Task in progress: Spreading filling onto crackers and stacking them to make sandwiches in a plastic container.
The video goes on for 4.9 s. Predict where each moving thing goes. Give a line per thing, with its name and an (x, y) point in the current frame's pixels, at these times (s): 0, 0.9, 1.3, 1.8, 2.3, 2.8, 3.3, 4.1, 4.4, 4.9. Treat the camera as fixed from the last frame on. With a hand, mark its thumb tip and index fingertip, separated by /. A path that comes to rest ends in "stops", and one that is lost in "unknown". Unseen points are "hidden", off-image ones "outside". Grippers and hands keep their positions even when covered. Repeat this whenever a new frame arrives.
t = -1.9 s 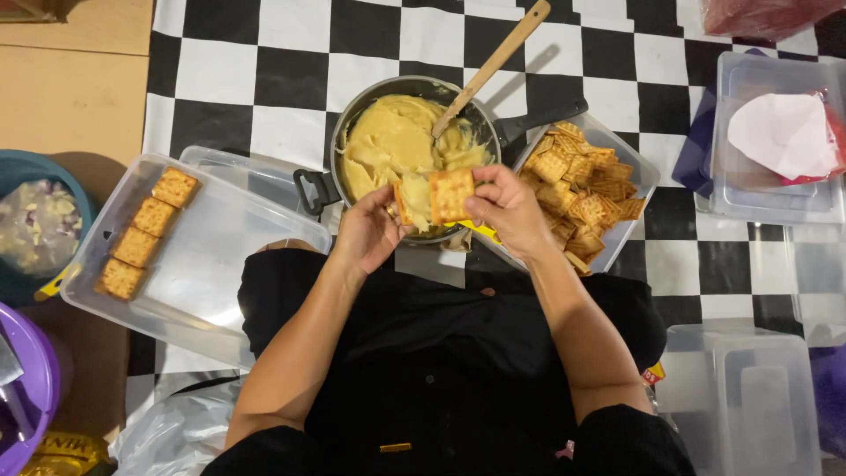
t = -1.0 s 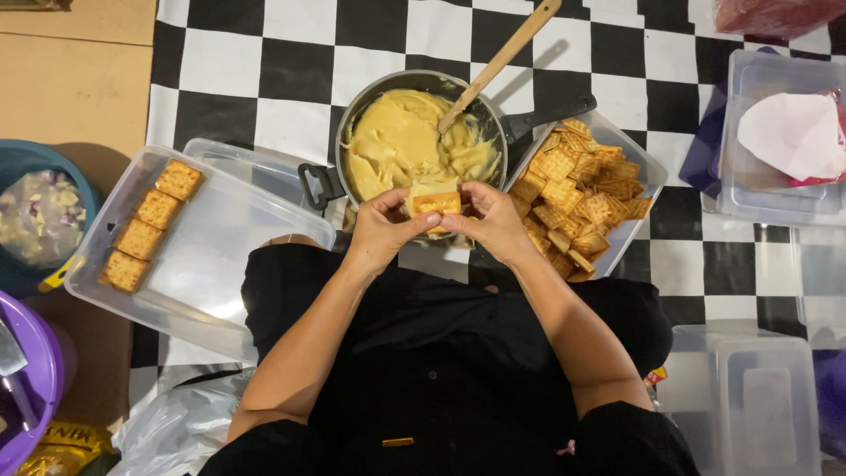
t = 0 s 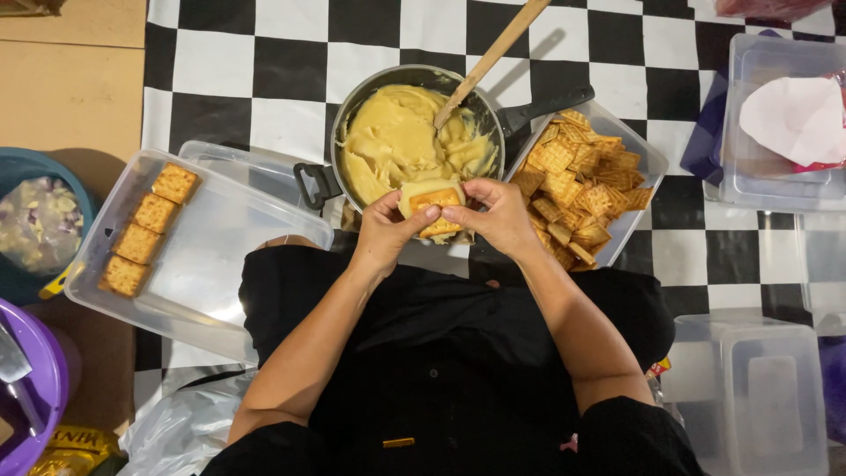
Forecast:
yellow spatula: hidden (453, 183) (450, 189) (448, 192) (458, 183) (457, 184) (448, 188) (484, 191) (505, 202) (448, 197)
filled cracker sandwich: (434, 205) (397, 187) (399, 190) (400, 196) (407, 193) (404, 189) (398, 193) (394, 188) (401, 190) (403, 201)
left hand: (440, 212)/(428, 198) (407, 196)/(390, 179) (410, 199)/(396, 180) (413, 205)/(403, 182) (415, 204)/(406, 184) (411, 208)/(399, 178) (411, 203)/(399, 183) (406, 187)/(389, 180) (418, 198)/(399, 187) (421, 210)/(409, 192)
right hand: (443, 219)/(452, 198) (457, 211)/(463, 188) (451, 201)/(467, 208) (447, 200)/(465, 209) (458, 192)/(474, 202) (454, 193)/(469, 208) (448, 199)/(463, 207) (482, 195)/(494, 203) (507, 203)/(522, 212) (451, 204)/(467, 212)

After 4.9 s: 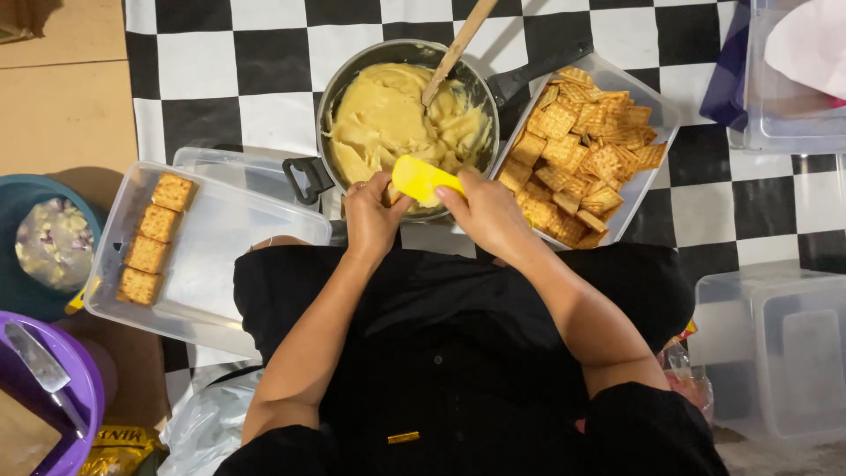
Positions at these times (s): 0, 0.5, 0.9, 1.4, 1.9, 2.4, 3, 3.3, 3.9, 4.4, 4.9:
yellow spatula: (438, 184) (488, 170) (523, 176) (441, 175) (447, 175) (478, 163) (472, 160) (441, 177) (513, 174) (438, 169) (433, 176)
filled cracker sandwich: (395, 190) (404, 182) (377, 184) (393, 185) (395, 185) (397, 180) (397, 180) (394, 187) (367, 175) (386, 180) (389, 187)
left hand: (415, 198)/(400, 181) (418, 188)/(397, 174) (400, 190)/(366, 169) (412, 192)/(396, 175) (409, 189)/(399, 173) (409, 188)/(398, 168) (410, 188)/(398, 172) (411, 192)/(400, 173) (390, 177)/(360, 165) (407, 183)/(390, 165) (411, 188)/(396, 170)
right hand: (439, 191)/(461, 196) (486, 174)/(502, 185) (520, 176)/(540, 182) (438, 186)/(462, 196) (446, 182)/(468, 193) (477, 168)/(493, 178) (470, 170)/(489, 177) (441, 187)/(461, 189) (509, 177)/(528, 185) (437, 182)/(462, 192) (431, 188)/(456, 195)

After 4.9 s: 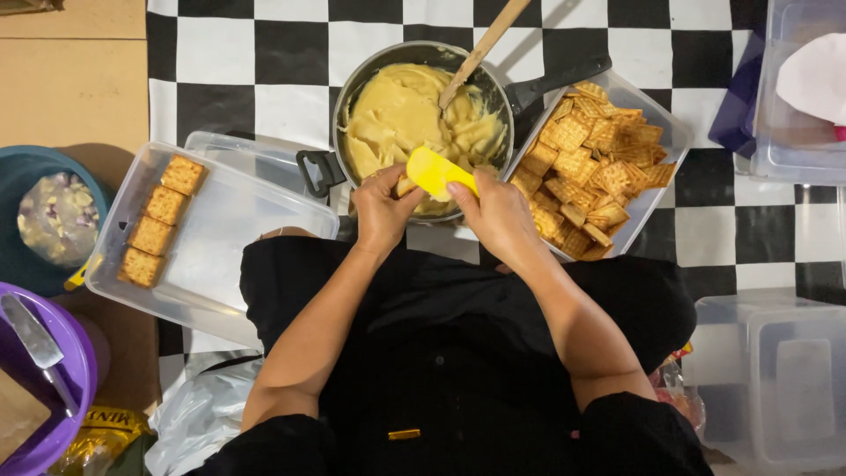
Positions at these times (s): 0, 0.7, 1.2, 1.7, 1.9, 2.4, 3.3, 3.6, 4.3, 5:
yellow spatula: (451, 177) (452, 179) (490, 164) (544, 182) (521, 153) (459, 180) (527, 165) (451, 189) (517, 170) (455, 184)
left hand: (428, 187)/(414, 168) (429, 188)/(416, 170) (428, 184)/(415, 164) (426, 194)/(399, 173) (427, 195)/(408, 178) (430, 190)/(417, 171) (424, 190)/(409, 176) (426, 192)/(414, 176) (418, 185)/(396, 179) (427, 196)/(414, 176)
right hand: (449, 188)/(472, 197) (451, 188)/(474, 199) (485, 172)/(502, 182) (540, 183)/(562, 190) (512, 165)/(532, 173) (458, 188)/(479, 198) (526, 168)/(548, 179) (452, 199)/(475, 199) (518, 173)/(534, 183) (454, 191)/(476, 202)

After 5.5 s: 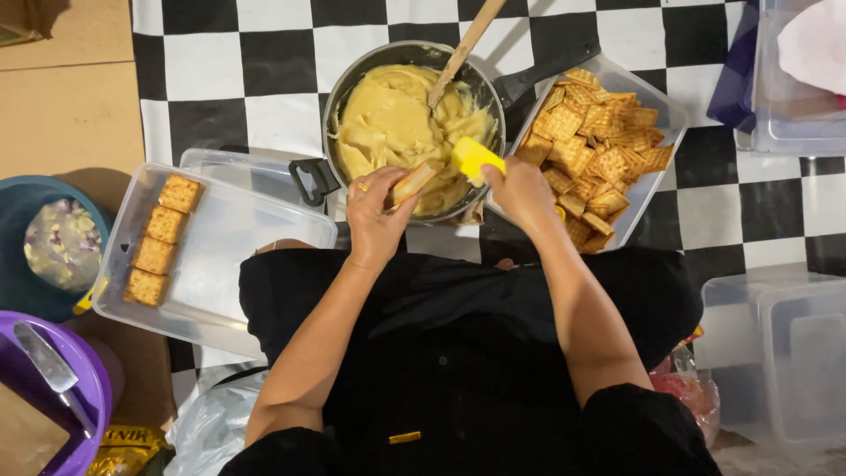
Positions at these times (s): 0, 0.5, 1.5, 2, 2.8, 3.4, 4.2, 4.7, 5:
yellow spatula: (485, 163) (531, 170) (501, 168) (531, 176) (458, 167) (451, 180) (457, 178) (469, 170) (470, 160)
filled cracker sandwich: (412, 184) (394, 187) (417, 187) (373, 174) (395, 190) (406, 206) (408, 206) (403, 199) (401, 197)
left hand: (421, 190)/(409, 175) (413, 193)/(387, 175) (422, 193)/(406, 178) (351, 172)/(367, 173) (412, 202)/(391, 165) (416, 218)/(402, 185) (417, 218)/(403, 187) (421, 217)/(409, 185) (420, 211)/(404, 177)
right hand: (484, 171)/(504, 177) (530, 172)/(550, 179) (497, 172)/(516, 183) (532, 177)/(553, 187) (458, 176)/(477, 198) (453, 185)/(473, 205) (458, 185)/(472, 199) (469, 178)/(487, 193) (454, 178)/(465, 179)

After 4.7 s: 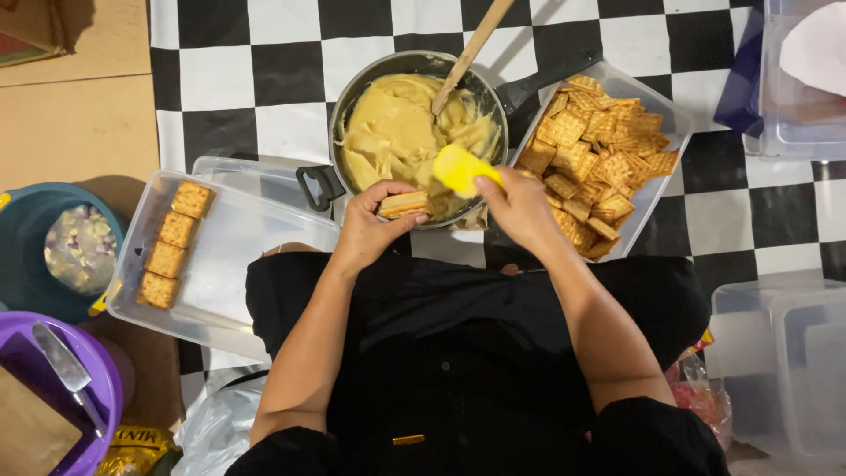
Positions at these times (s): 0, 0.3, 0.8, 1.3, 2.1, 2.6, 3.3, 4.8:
yellow spatula: (476, 175) (476, 164) (453, 174) (458, 171) (494, 180) (526, 171) (617, 115) (493, 159)
filled cracker sandwich: (404, 204) (403, 200) (414, 201) (412, 194) (240, 209) (228, 204) (218, 204) (218, 204)
left hand: (428, 221)/(415, 190) (427, 215)/(411, 182) (394, 167)/(396, 175) (402, 182)/(402, 186) (247, 205)/(252, 222) (230, 209)/(226, 217) (533, 200)/(538, 198) (338, 194)/(317, 176)
right hand: (475, 182)/(494, 197) (460, 182)/(472, 183) (431, 189)/(447, 186) (434, 185)/(451, 180) (481, 200)/(484, 200) (510, 189)/(517, 182) (591, 132)/(605, 131) (495, 160)/(510, 171)

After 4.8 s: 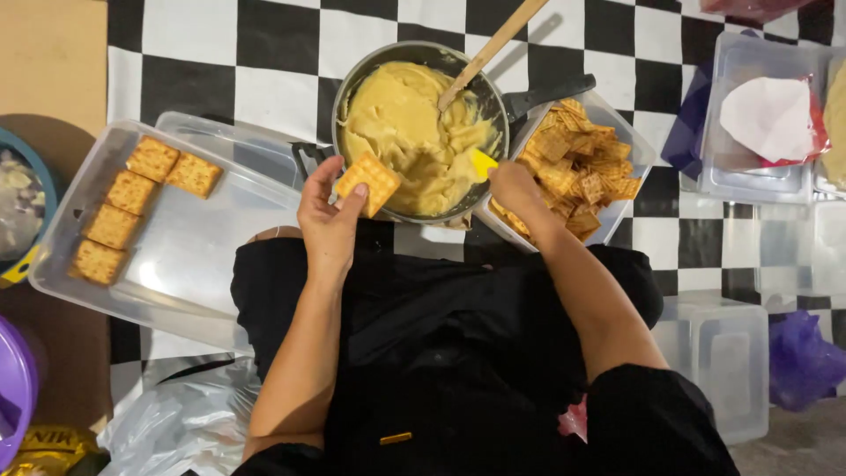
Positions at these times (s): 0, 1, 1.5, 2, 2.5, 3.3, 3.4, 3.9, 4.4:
yellow spatula: (486, 167) (404, 160) (445, 157) (462, 181) (446, 166) (455, 140) (450, 157) (450, 177) (427, 183)
square cracker: (369, 182) (343, 177) (403, 167) (405, 175) (395, 145) (398, 180) (398, 180) (376, 163) (323, 147)
left hand: (361, 184)/(336, 161) (326, 173)/(328, 166) (371, 162)/(385, 154) (379, 163)/(397, 160) (366, 152)/(376, 139) (366, 179)/(383, 177) (366, 180)/(383, 175) (343, 166)/(358, 154) (287, 158)/(301, 140)
right hand: (490, 169)/(499, 181) (401, 153)/(396, 162) (450, 169)/(450, 165) (479, 195)/(475, 181) (455, 200)/(452, 188) (472, 156)/(464, 147) (470, 166)/(457, 159) (462, 195)/(465, 177) (428, 181)/(440, 187)

